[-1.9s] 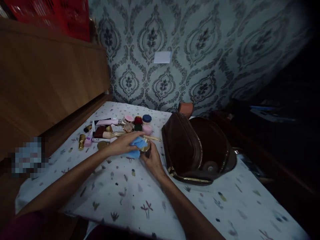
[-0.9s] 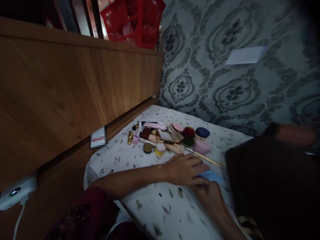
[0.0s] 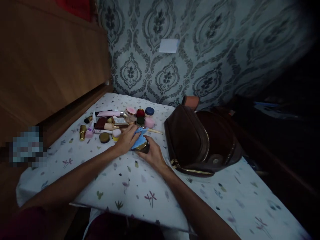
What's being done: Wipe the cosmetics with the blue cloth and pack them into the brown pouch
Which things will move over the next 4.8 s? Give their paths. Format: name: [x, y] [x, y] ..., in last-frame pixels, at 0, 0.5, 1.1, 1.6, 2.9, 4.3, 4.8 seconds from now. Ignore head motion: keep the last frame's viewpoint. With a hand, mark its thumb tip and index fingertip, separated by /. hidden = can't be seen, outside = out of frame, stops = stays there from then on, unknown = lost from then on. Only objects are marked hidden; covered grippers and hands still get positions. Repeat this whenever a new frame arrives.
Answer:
frosted bottle with gold cap: [143, 146] [148, 144] [147, 145] [147, 143] [148, 139] [146, 142] [146, 142]
left hand: [140, 132]/[140, 134] [145, 146]/[147, 133] [146, 146]/[144, 135] [147, 144]/[143, 134] [149, 144]/[150, 128] [149, 152]/[150, 132] [148, 150]/[150, 132]
right hand: [137, 150]/[140, 137] [139, 148]/[142, 138] [140, 150]/[144, 134] [139, 150]/[145, 135] [147, 142]/[145, 137] [152, 138]/[150, 139] [152, 138]/[150, 138]

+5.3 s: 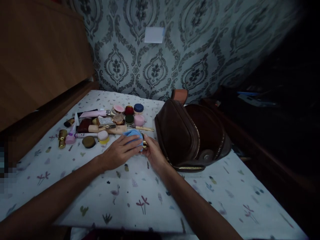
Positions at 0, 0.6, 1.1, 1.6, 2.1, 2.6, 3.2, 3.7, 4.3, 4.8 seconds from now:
blue cloth: [134, 136] [127, 144] [126, 153] [125, 155] [128, 155] [135, 155] [178, 132] [182, 145] [173, 147] [173, 148]
frosted bottle with gold cap: [140, 143] [134, 139] [134, 141] [135, 141] [139, 142] [158, 141] [212, 151] [219, 158] [220, 142] [195, 131]
left hand: [135, 151]/[145, 148] [138, 151]/[135, 130] [131, 136]/[136, 134] [132, 138]/[133, 138] [139, 152]/[135, 139] [145, 140]/[147, 129] [185, 136]/[202, 120] [169, 142]/[197, 133] [164, 144]/[191, 134] [166, 142]/[193, 134]
right hand: [143, 135]/[141, 140] [141, 138]/[138, 134] [133, 148]/[137, 133] [135, 145]/[137, 135] [149, 133]/[140, 144] [171, 136]/[158, 135] [223, 161]/[213, 136] [237, 160]/[218, 141] [237, 140]/[220, 132] [194, 137]/[193, 130]

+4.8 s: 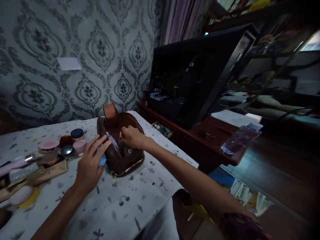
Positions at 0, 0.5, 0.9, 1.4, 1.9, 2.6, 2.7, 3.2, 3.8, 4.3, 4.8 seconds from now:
frosted bottle with gold cap: [122, 135] [119, 134] [118, 133] [116, 132] [115, 131] [115, 133] [114, 133] hidden hidden hidden hidden
right hand: [122, 140]/[122, 134] [116, 135]/[116, 130] [113, 133]/[116, 127] [115, 144]/[114, 145] [113, 135]/[117, 128] [114, 139]/[116, 133] [113, 139]/[116, 131] [111, 141]/[107, 138] [106, 135]/[107, 136] [111, 140]/[111, 138] [110, 142]/[108, 133]

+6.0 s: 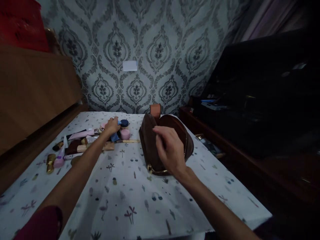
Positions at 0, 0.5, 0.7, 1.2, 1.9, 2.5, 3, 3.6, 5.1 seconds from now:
blue cloth: [115, 135] [115, 133] [115, 133] [109, 163] [117, 162] [117, 163] [108, 168] [111, 168] [111, 172]
small red jar with gold lid: hidden hidden [119, 127] [119, 154] [123, 157] [122, 158] [117, 160] [120, 159] [124, 153]
left hand: [119, 125]/[118, 119] [119, 126]/[118, 122] [120, 127]/[119, 122] [114, 147]/[117, 142] [123, 161]/[125, 151] [123, 163]/[124, 154] [117, 149]/[117, 157] [117, 147]/[118, 154] [119, 149]/[119, 155]
right hand: [157, 138]/[150, 132] [122, 153]/[122, 150] [125, 147]/[124, 146] [123, 149]/[121, 150] [127, 149]/[122, 149] [127, 151]/[120, 151] [116, 163]/[117, 149] [115, 166]/[116, 153] [121, 157]/[125, 148]

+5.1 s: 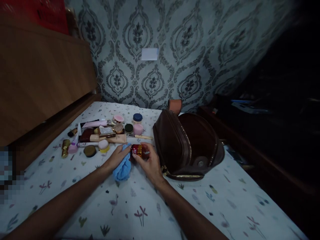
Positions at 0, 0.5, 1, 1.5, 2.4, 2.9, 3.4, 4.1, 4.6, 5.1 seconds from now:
blue cloth: [122, 167] [114, 144] [113, 143] [121, 165] [123, 169] [121, 159] [119, 164] [124, 159] [120, 153] [130, 152]
small red jar with gold lid: [138, 151] [140, 152] [142, 149] [142, 147] [141, 144] stops
wide red jar with rose-gold lid: [118, 129] [123, 136] [130, 144] [137, 154] [132, 162] [133, 157] [133, 159] [134, 156] [139, 151] [139, 150]
left hand: [133, 145]/[132, 151] [123, 130]/[122, 125] [124, 131]/[122, 126] [135, 158]/[137, 141] [127, 159]/[135, 152] [125, 144]/[125, 140] [129, 155]/[133, 151] [126, 154]/[134, 144] [122, 145]/[121, 142] [131, 159]/[134, 138]
right hand: [134, 154]/[139, 144] [137, 156]/[136, 145] [140, 153]/[140, 141] [129, 161]/[137, 140] [130, 166]/[128, 151] [132, 163]/[131, 149] [126, 167]/[134, 151] [136, 151]/[137, 147] [145, 144]/[137, 148] [144, 143]/[136, 146]

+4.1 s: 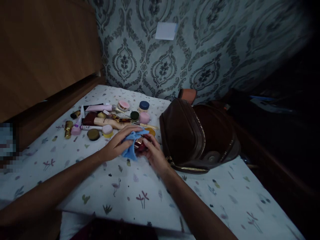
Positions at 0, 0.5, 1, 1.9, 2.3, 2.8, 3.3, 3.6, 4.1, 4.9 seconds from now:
blue cloth: [131, 145] [126, 139] [137, 140] [132, 140] [130, 145] [130, 145] [130, 147] [128, 148] [127, 145] [129, 149]
wide red jar with rose-gold lid: [142, 143] [147, 139] [147, 138] [147, 139] [141, 145] [140, 143] [138, 145] [138, 141] [140, 140] [140, 148]
left hand: [133, 141]/[142, 132] [128, 131]/[127, 129] [138, 147]/[142, 125] [136, 140]/[134, 135] [134, 133]/[134, 136] [135, 134]/[137, 136] [135, 136]/[134, 140] [132, 132]/[134, 140] [132, 130]/[130, 140] [133, 134]/[131, 141]
right hand: [144, 139]/[144, 135] [154, 133]/[144, 136] [153, 131]/[143, 134] [140, 143]/[147, 133] [133, 151]/[137, 137] [133, 151]/[137, 135] [132, 152]/[137, 136] [131, 153]/[143, 132] [137, 147]/[141, 134] [135, 157]/[135, 142]

